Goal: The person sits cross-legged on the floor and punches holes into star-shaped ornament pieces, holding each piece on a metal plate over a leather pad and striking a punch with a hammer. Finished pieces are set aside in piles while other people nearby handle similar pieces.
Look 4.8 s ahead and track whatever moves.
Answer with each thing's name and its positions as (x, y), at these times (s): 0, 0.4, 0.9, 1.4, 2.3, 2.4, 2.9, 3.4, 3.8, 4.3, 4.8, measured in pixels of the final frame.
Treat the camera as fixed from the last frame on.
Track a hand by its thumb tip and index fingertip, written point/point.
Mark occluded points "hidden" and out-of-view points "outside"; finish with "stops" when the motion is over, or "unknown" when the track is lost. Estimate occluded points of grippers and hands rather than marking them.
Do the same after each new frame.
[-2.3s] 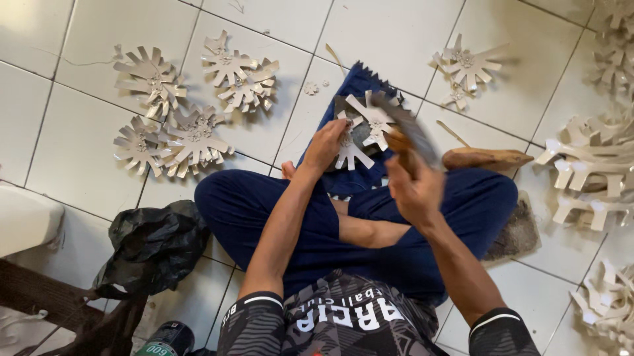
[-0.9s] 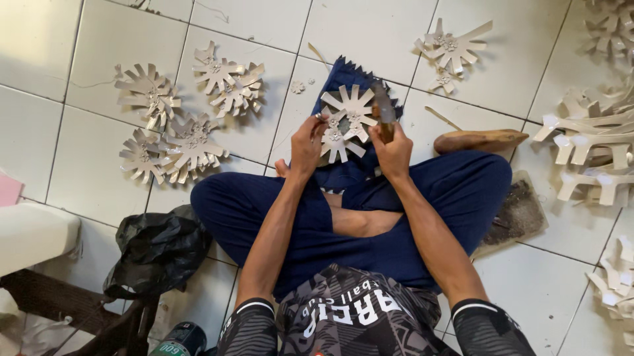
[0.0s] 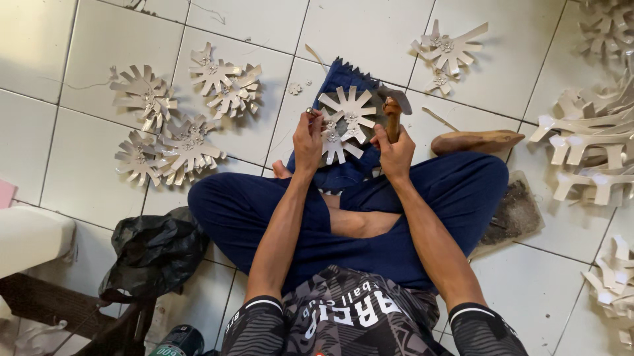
wooden-handled hammer: (392, 116) (401, 121) (410, 129) (387, 136) (404, 152) (403, 151) (391, 151) (373, 139) (403, 130) (412, 130) (428, 139)
small metal punch: (309, 114) (321, 115) (348, 120) (354, 122) (343, 107) (347, 108) (353, 115) (326, 108) (305, 103) (310, 95) (352, 49)
cream fan-shaped star piece: (350, 111) (350, 111) (350, 111) (350, 111) (350, 111) (350, 111) (350, 111) (350, 111) (350, 111) (349, 109) (410, 64)
cream star ornament piece: (338, 143) (338, 143) (338, 143) (338, 143) (338, 143) (338, 143) (338, 143) (338, 143) (338, 143) (336, 140) (392, 100)
left hand: (320, 118)/(320, 115) (326, 123)/(326, 117) (351, 128)/(352, 122) (353, 133)/(356, 120) (344, 114)/(346, 110) (346, 114)/(348, 109) (349, 126)/(353, 112) (352, 126)/(355, 114) (323, 111)/(312, 109) (329, 105)/(316, 99) (375, 60)/(364, 64)
right hand: (378, 125)/(380, 133) (386, 130)/(386, 139) (393, 137)/(390, 146) (381, 154)/(387, 166) (394, 167)/(394, 178) (394, 166)/(394, 179) (384, 164)/(388, 176) (373, 158)/(381, 151) (394, 145)/(392, 160) (397, 141)/(394, 155) (406, 150)/(400, 157)

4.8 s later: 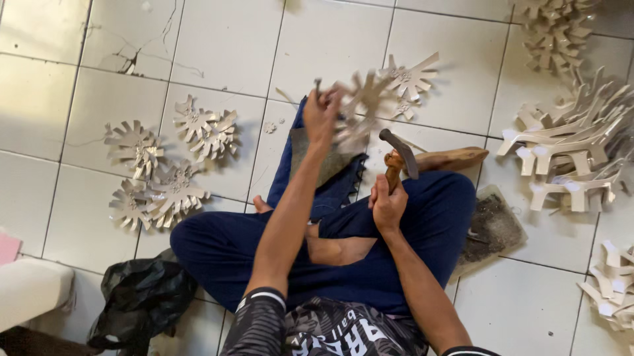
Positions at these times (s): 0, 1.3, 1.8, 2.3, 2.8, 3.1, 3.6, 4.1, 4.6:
wooden-handled hammer: (394, 163) (336, 222) (336, 222) (336, 222) (336, 222) (336, 222) (336, 222) (336, 222) (329, 221)
small metal punch: (318, 88) (164, 186) (147, 215) (242, 138) (290, 156) (291, 159) (298, 165) (300, 166) (287, 157)
cream fan-shaped star piece: (369, 97) (403, 73) stops
cream star ornament piece: (354, 132) (409, 105) stops
cream star ornament piece: hidden (191, 179) (166, 194) (273, 144) (308, 162) (309, 168) (314, 173) (313, 172) (306, 176)
cream fan-shaped star piece: hidden hidden (178, 174) (334, 139) (331, 136) (330, 138) (327, 143) (324, 139) (323, 140)
left hand: (340, 95)/(331, 99) (177, 189)/(167, 188) (160, 204)/(159, 211) (256, 148)/(248, 151) (302, 167)/(288, 166) (303, 175)/(292, 165) (306, 174)/(298, 171) (307, 176)/(298, 173) (288, 162)/(288, 158)
right hand: (380, 174)/(376, 182) (296, 195)/(301, 180) (209, 178)/(213, 171) (342, 99)/(347, 94) (342, 150)/(354, 135) (351, 138)/(352, 132) (346, 134)/(351, 130) (342, 140)/(351, 126) (336, 227)/(341, 212)

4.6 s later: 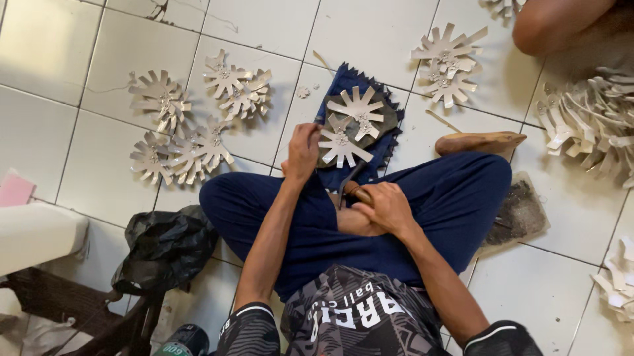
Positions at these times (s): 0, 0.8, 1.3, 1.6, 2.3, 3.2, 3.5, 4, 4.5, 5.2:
wooden-handled hammer: (359, 193) (388, 176) (361, 158) (362, 159) (371, 163) (428, 164) (373, 147) (408, 140) (400, 140) (400, 153)
small metal punch: (317, 127) (341, 134) (344, 132) (343, 133) (342, 134) (343, 127) (342, 125) (359, 119) (363, 125) (365, 123)
left hand: (317, 132)/(317, 128) (341, 142)/(343, 134) (342, 142)/(345, 130) (346, 142)/(346, 131) (344, 139)/(345, 130) (342, 135)/(344, 126) (338, 133)/(342, 124) (359, 125)/(362, 119) (361, 133)/(365, 125) (361, 131)/(366, 122)
right hand: (358, 202)/(365, 187) (382, 188)/(384, 195) (360, 173)/(369, 168) (359, 170)/(370, 168) (368, 178)/(375, 178) (395, 179)/(390, 171) (372, 162)/(379, 167) (397, 152)/(394, 167) (387, 152)/(389, 167) (391, 167)/(395, 179)

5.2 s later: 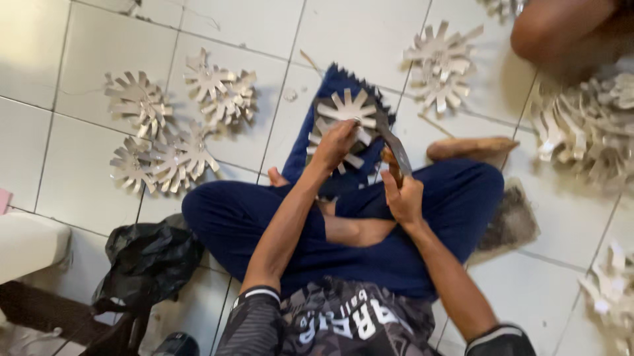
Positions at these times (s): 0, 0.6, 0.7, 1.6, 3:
wooden-handled hammer: (391, 158) (393, 152) (393, 152) (377, 146) (407, 130)
small metal punch: (356, 123) (349, 114) (348, 113) (354, 118) (314, 91)
left hand: (352, 131)/(357, 121) (347, 121)/(350, 116) (347, 120)/(349, 116) (352, 124)/(356, 115) (331, 90)/(319, 94)
right hand: (383, 170)/(387, 182) (386, 163)/(385, 178) (384, 163)/(385, 178) (373, 159)/(380, 164) (397, 140)/(390, 157)

